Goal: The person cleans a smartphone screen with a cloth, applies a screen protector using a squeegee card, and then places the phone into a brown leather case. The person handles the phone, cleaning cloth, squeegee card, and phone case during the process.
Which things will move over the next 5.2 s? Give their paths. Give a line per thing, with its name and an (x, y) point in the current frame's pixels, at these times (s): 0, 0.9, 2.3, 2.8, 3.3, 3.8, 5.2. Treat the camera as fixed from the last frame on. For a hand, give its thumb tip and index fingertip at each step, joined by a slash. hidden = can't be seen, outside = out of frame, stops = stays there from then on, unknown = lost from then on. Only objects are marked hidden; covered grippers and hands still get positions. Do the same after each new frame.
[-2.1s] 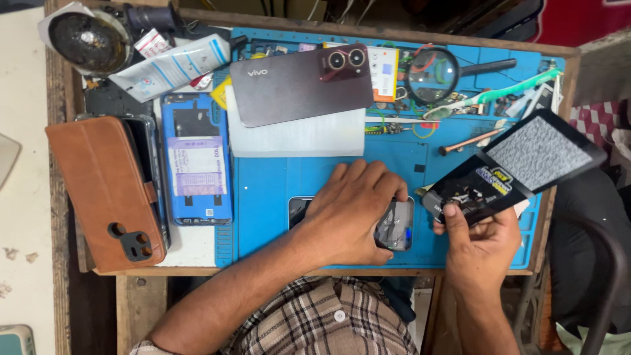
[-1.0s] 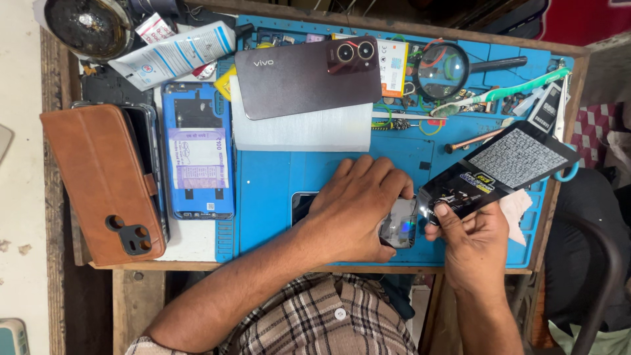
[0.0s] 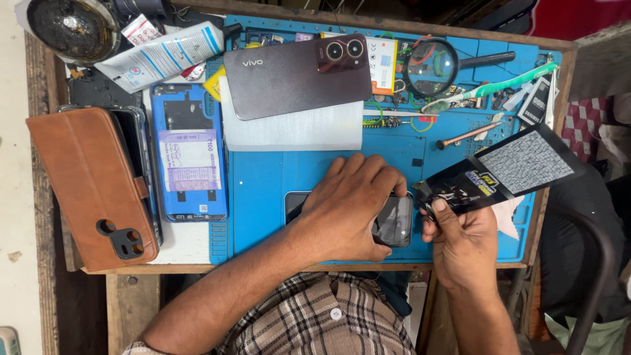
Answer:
screen protector backing sheet, black printed on one side and pale blue on the other: (496, 175) (478, 164) stops
left hand: (379, 252)/(394, 195) (356, 259)/(371, 176) (326, 257)/(308, 222) (321, 256)/(299, 231) (323, 257)/(302, 229) (323, 260)/(301, 230) (320, 252)/(299, 225)
right hand: (438, 200)/(442, 193) (504, 220)/(540, 212) (405, 259)/(390, 238) (415, 256)/(405, 238) (415, 255)/(397, 241) (394, 242)/(374, 221) (417, 220)/(403, 204)

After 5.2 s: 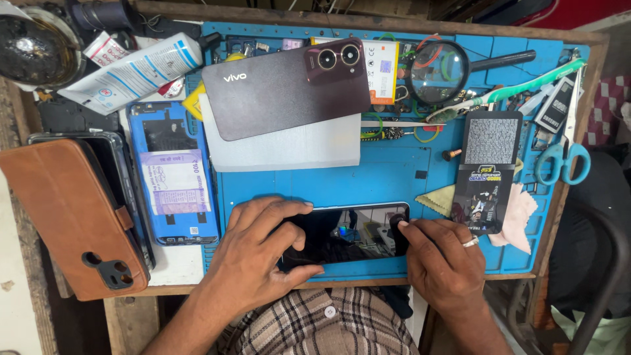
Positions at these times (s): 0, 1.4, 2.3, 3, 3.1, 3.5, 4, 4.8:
pale pink cleaning cloth: (516, 217) (516, 217) (516, 217) (516, 217) (516, 217) (516, 217) (516, 217) (517, 200)
left hand: (316, 274)/(293, 248) (315, 272)/(290, 247) (315, 274)/(289, 252) (316, 276)/(297, 243) (316, 276)/(299, 238) (316, 277)/(301, 236) (316, 278)/(301, 237) (294, 279)/(289, 219)
right hand: (419, 235)/(405, 220) (433, 212)/(426, 205) (406, 236)/(377, 214) (438, 220)/(427, 207) (434, 229)/(420, 216) (428, 233)/(405, 212) (416, 236)/(378, 210) (503, 224)/(514, 206)

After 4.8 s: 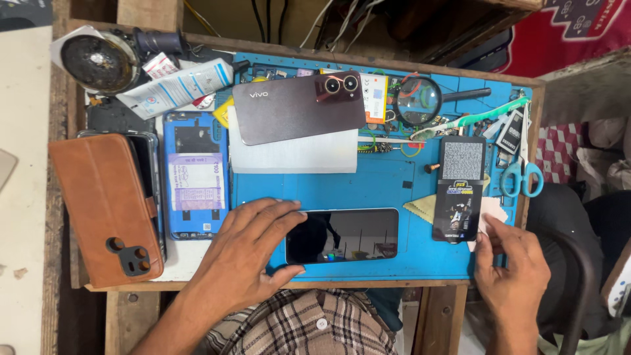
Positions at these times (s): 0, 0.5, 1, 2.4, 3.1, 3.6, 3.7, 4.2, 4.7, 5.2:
light blue smartphone: (341, 236) (342, 237) (329, 243) (327, 244) (319, 246) (335, 237) (335, 233) (337, 232) (337, 239) (325, 230)
pale pink cleaning cloth: (491, 216) (503, 241) (517, 244) (316, 217) (354, 204) (392, 204) (391, 200) (444, 247) (444, 218) (428, 222)
left hand: (299, 274)/(298, 217) (299, 269)/(299, 220) (293, 275)/(288, 218) (288, 273)/(270, 212) (285, 273)/(267, 215) (294, 267)/(279, 209) (295, 265)/(278, 209) (297, 262)/(284, 212) (301, 265)/(290, 220) (297, 256)/(294, 211)
right hand: (482, 236)/(488, 219) (501, 250)/(503, 249) (499, 263)/(502, 256) (291, 301)/(304, 226) (314, 288)/(345, 216) (339, 288)/(384, 227) (336, 285)/(382, 223) (449, 260)/(464, 257) (439, 230)/(457, 218) (357, 219)/(350, 189)

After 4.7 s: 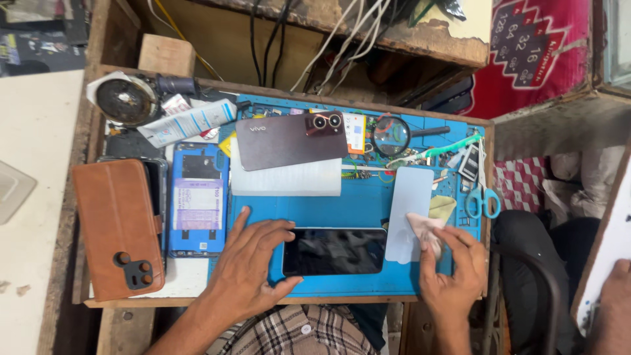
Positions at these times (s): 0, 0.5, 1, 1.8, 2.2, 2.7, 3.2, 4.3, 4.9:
light blue smartphone: (333, 251) (321, 247) (327, 192) (345, 177) (314, 199) (317, 194) (417, 209) (432, 195) (391, 251)
brown leather flip case: (118, 229) (118, 229) (118, 229) (118, 229) (118, 229) (118, 229) (118, 229) (181, 255) (334, 227)
left hand: (300, 279)/(290, 233) (297, 267)/(294, 225) (305, 214)/(312, 171) (310, 182)/(350, 169) (254, 164)/(341, 171) (270, 162)/(342, 173) (314, 289)/(309, 218) (139, 289)/(162, 193) (323, 273)/(345, 202)
right hand: (424, 244)/(438, 231) (350, 238)/(343, 211) (337, 178)/(327, 166) (325, 206)/(385, 147) (303, 245)/(368, 177) (305, 245)/(362, 183) (403, 195)/(374, 154) (432, 195)/(402, 186) (397, 300)/(374, 211)

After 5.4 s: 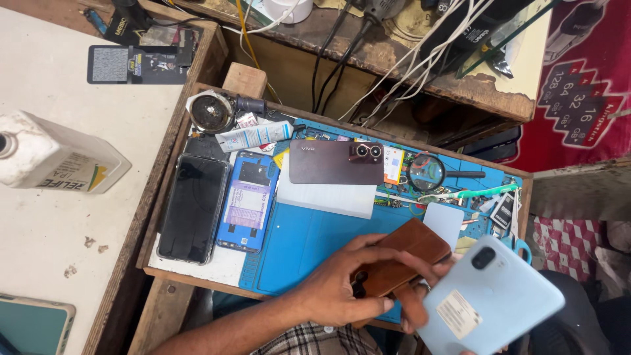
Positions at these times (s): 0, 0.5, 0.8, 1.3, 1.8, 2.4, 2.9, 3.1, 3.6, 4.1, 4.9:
light blue smartphone: (485, 306) (449, 288) (435, 302) (465, 317) (422, 325) (400, 285) (396, 270) (380, 259) (391, 255) (399, 264) (401, 257)
brown leather flip case: (399, 259) (368, 259) (364, 261) (336, 235) (336, 290) (362, 289) (366, 281) (357, 274) (368, 279) (373, 281) (379, 283)
left hand: (381, 304)/(394, 258) (362, 264)/(373, 231) (359, 272)/(352, 215) (333, 212)/(332, 191) (393, 265)/(393, 261) (411, 236)/(417, 230) (363, 264)/(384, 219) (346, 259)/(358, 212) (361, 256)/(362, 207) (370, 269)/(381, 212) (373, 269)/(383, 207)
right hand: (482, 326)/(442, 265) (431, 315)/(435, 255) (409, 324)/(449, 269) (439, 354)/(475, 293) outside/(446, 296) (391, 310)/(420, 263) (389, 302)/(431, 260) (388, 296)/(425, 251) (450, 285)/(454, 252) (447, 287)/(443, 267) (439, 294)/(448, 253)

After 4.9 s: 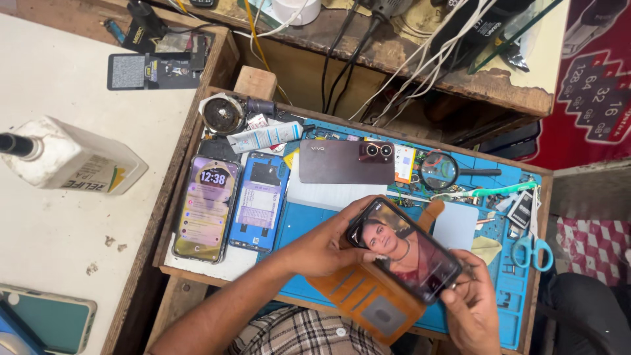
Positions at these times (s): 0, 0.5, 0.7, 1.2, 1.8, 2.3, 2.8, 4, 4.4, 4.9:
light blue smartphone: (403, 249) (393, 266) (403, 263) (400, 240) hidden hidden hidden hidden hidden hidden
brown leather flip case: (383, 276) (363, 279) (370, 274) (371, 244) (383, 228) (317, 239) (251, 225) (267, 208) (398, 221) (514, 268)
dark smartphone in a clear case: (206, 209) (206, 209) (206, 209) (206, 209) (206, 209) (206, 209) (206, 209) (160, 203) (176, 218) (211, 194)
left hand: (374, 260)/(384, 199) (369, 261)/(404, 214) (351, 208)/(385, 211) (363, 230)/(380, 236) (383, 219)/(387, 204) (321, 240)/(306, 192) (235, 229)/(212, 181) (169, 256)/(112, 208) (198, 247)/(144, 211) (229, 228)/(180, 176)
right hand: (444, 286)/(453, 245) (433, 259)/(418, 248) (439, 256)/(422, 245) (441, 245)/(425, 226) (397, 275)/(407, 229) (444, 255)/(453, 233) (296, 263)/(296, 219) (271, 239)/(277, 210) (408, 248)/(414, 218) (530, 291)/(540, 248)

